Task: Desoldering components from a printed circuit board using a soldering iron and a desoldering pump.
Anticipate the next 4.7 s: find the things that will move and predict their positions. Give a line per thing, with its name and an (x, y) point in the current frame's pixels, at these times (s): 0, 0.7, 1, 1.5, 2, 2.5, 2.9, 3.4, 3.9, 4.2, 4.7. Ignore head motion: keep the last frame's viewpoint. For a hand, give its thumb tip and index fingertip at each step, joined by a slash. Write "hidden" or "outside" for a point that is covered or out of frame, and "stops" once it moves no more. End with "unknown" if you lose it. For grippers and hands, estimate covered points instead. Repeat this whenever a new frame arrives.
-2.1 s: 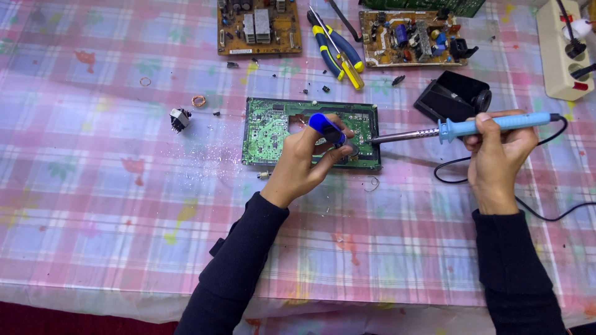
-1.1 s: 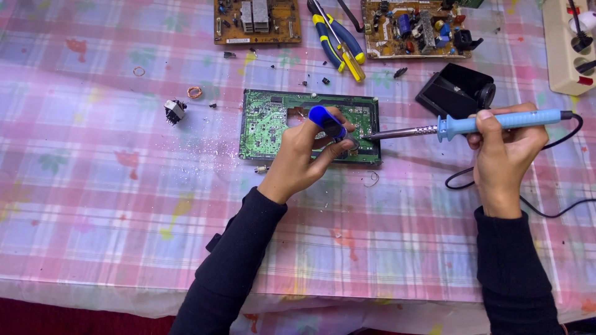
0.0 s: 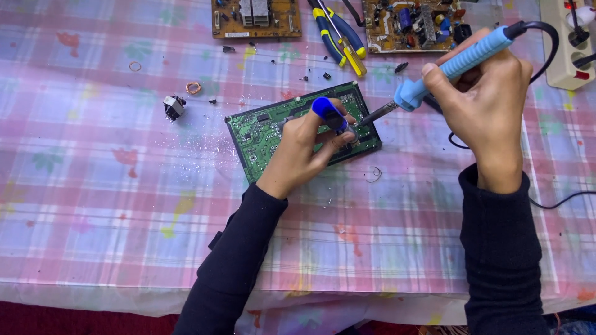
light blue soldering iron: (424, 87) (413, 103) (418, 101) (416, 102) (422, 104) (443, 100) (458, 105) (469, 104) (499, 97) (465, 107) (457, 110)
blue desoldering pump: (334, 119) (330, 120) (329, 119) (329, 120) (329, 119) (335, 121) (334, 122) (346, 124) (347, 92) (306, 104) (312, 113)
green circuit board: (304, 133) (304, 138) (305, 135) (305, 135) (305, 135) (305, 135) (312, 137) (318, 137) (319, 136) (320, 132) (314, 130)
left hand: (351, 136)/(344, 110) (347, 137)/(339, 112) (348, 138)/(340, 112) (348, 138)/(340, 114) (347, 133)/(336, 108) (352, 136)/(342, 115) (353, 136)/(342, 114) (363, 139)/(356, 117) (366, 110)/(352, 86) (325, 111)/(311, 97) (331, 123)/(319, 103)
right hand: (428, 64)/(446, 70) (411, 79)/(433, 86) (418, 76)/(439, 89) (413, 80)/(437, 88) (418, 83)/(443, 90) (445, 78)/(464, 82) (464, 81)/(477, 93) (483, 83)/(492, 93) (522, 80)/(531, 93) (481, 88)/(490, 99) (475, 90)/(485, 99)

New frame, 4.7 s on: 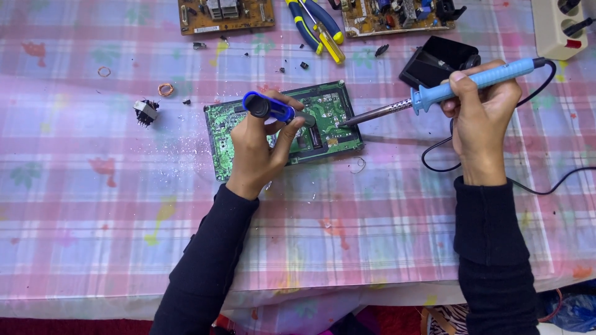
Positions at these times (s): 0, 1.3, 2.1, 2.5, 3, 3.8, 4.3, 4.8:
light blue soldering iron: (437, 94) (448, 91) (443, 94) (434, 93) (423, 78) (429, 89) (442, 110) (438, 110)
blue desoldering pump: (279, 111) (279, 118) (307, 129) (307, 129) (306, 131) (304, 131) stops
green circuit board: (283, 128) (281, 131) (277, 134) (277, 138) (277, 138) (276, 140) (277, 142) (280, 143)
left hand: (301, 120)/(285, 101) (304, 125)/(289, 110) (328, 143)/(315, 124) (328, 143)/(316, 123) (326, 143)/(314, 123) (324, 143)/(312, 124) stops
right hand: (454, 72)/(465, 81) (467, 71)/(477, 78) (458, 73)/(473, 80) (445, 67)/(461, 74) (429, 50)/(444, 60) (436, 66)/(456, 63) (451, 88)/(473, 91) (453, 90)/(468, 93)

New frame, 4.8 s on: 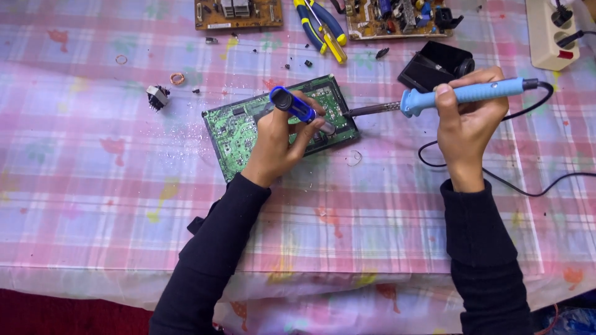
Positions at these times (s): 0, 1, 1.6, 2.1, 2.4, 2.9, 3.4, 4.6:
light blue soldering iron: (428, 100) (436, 103) (442, 104) (441, 104) (440, 104) (435, 108) (395, 90) (434, 101)
blue desoldering pump: (301, 110) (293, 106) (290, 104) (290, 103) (290, 104) (294, 107) (296, 110) (298, 110)
left hand: (321, 122)/(311, 105) (313, 117)/(303, 100) (310, 116)/(298, 96) (309, 116)/(299, 99) (309, 116)/(298, 98) (315, 122)/(304, 101) (314, 128)/(302, 100) (314, 129)/(297, 112)
right hand: (442, 81)/(456, 85) (455, 83)/(469, 88) (460, 85)/(475, 91) (458, 88)/(474, 89) (458, 87)/(472, 90) (454, 88)/(468, 93) (391, 67)/(413, 71) (446, 79)/(460, 87)

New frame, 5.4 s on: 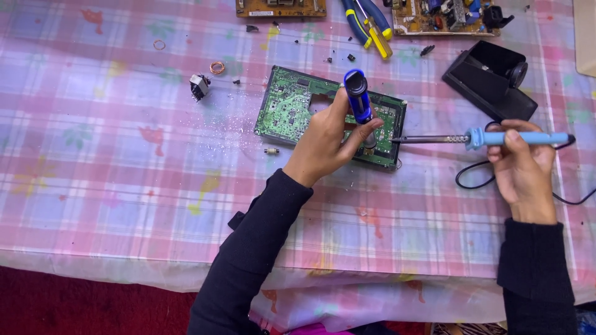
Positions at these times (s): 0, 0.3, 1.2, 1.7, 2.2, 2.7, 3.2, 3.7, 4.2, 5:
light blue soldering iron: (490, 139) (485, 159) (487, 151) (486, 133) (483, 125) (483, 126) (482, 122) (484, 120) (485, 121) (483, 125)
blue desoldering pump: (360, 105) (362, 105) (362, 107) (361, 104) (361, 102) (362, 103) (360, 102) (364, 104) (362, 102) (305, 75)
left hand: (378, 127)/(362, 103) (378, 128)/(364, 101) (380, 126)/(370, 100) (379, 123)/(369, 98) (378, 121)/(369, 96) (379, 122)/(370, 99) (379, 121)/(370, 98) (383, 119)/(374, 97) (382, 120)/(373, 95) (313, 81)/(302, 66)
right hand: (506, 131)/(506, 125) (503, 159)/(505, 155) (503, 146)/(506, 151) (501, 122)/(504, 128) (499, 106)/(497, 117) (504, 110)/(504, 115) (499, 114)/(501, 111) (500, 111)/(502, 112) (502, 111)/(505, 114) (498, 113)/(501, 120)

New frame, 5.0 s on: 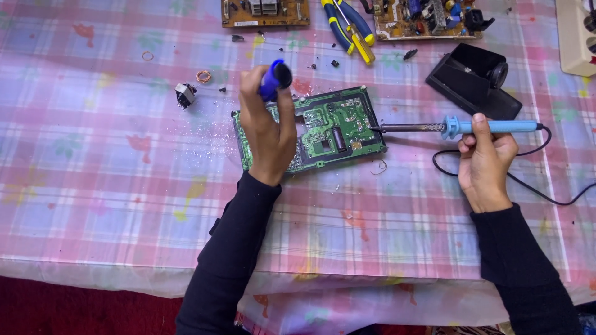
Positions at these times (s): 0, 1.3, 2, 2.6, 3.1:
blue desoldering pump: (274, 82) (333, 130) (356, 118) (352, 111) (351, 111)
left hand: (283, 88)/(271, 73) (351, 127)/(340, 115) (364, 135)/(360, 102) (361, 132)/(354, 94) (359, 132)/(352, 90)
right hand: (477, 115)/(481, 122) (478, 116)/(488, 129) (484, 117)/(492, 127) stops

